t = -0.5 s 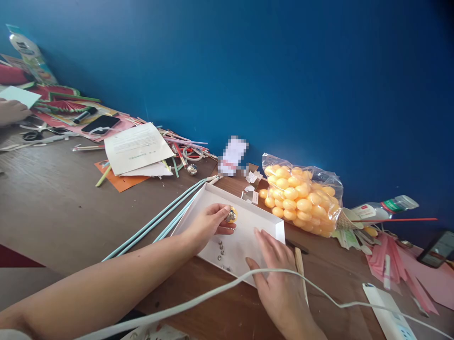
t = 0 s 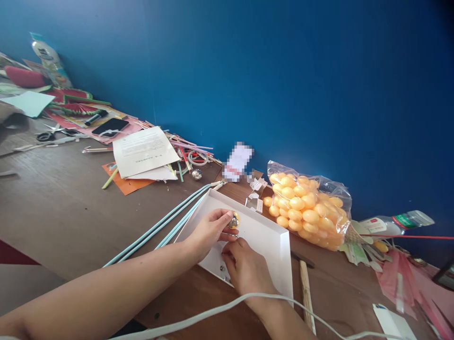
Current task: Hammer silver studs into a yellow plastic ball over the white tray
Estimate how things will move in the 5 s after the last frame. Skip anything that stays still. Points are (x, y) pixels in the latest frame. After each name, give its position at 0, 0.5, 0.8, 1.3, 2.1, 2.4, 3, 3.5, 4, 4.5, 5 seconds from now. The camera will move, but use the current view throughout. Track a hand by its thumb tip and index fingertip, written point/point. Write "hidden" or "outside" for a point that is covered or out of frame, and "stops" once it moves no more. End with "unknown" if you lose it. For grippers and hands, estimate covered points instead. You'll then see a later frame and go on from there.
yellow plastic ball with silver studs: (233, 221) (236, 225) (238, 228) (240, 232) (241, 235) (241, 237) (241, 236) (240, 233) (240, 233) (241, 235) (243, 240)
small silver stud: hidden (241, 248) (241, 247) (250, 248) (252, 252) (252, 251) (247, 240) hidden hidden hidden hidden
left hand: (235, 211)/(235, 218) (237, 216)/(237, 223) (240, 219)/(239, 225) (243, 223)/(244, 224) (246, 229)/(246, 228) (246, 230)/(246, 230) (243, 230)/(244, 230) (243, 227)/(243, 228) (243, 228)/(243, 227) (246, 230)/(244, 230) (249, 233)/(244, 235)
right hand: (229, 256)/(225, 254) (245, 252)/(242, 253) (243, 252)/(242, 251) (255, 252)/(253, 252) (257, 248)/(255, 252) (257, 245)/(254, 245) (257, 240)/(250, 239) (257, 243)/(253, 241) (260, 245)/(260, 251) (253, 246)/(251, 248) (247, 247)/(247, 251)

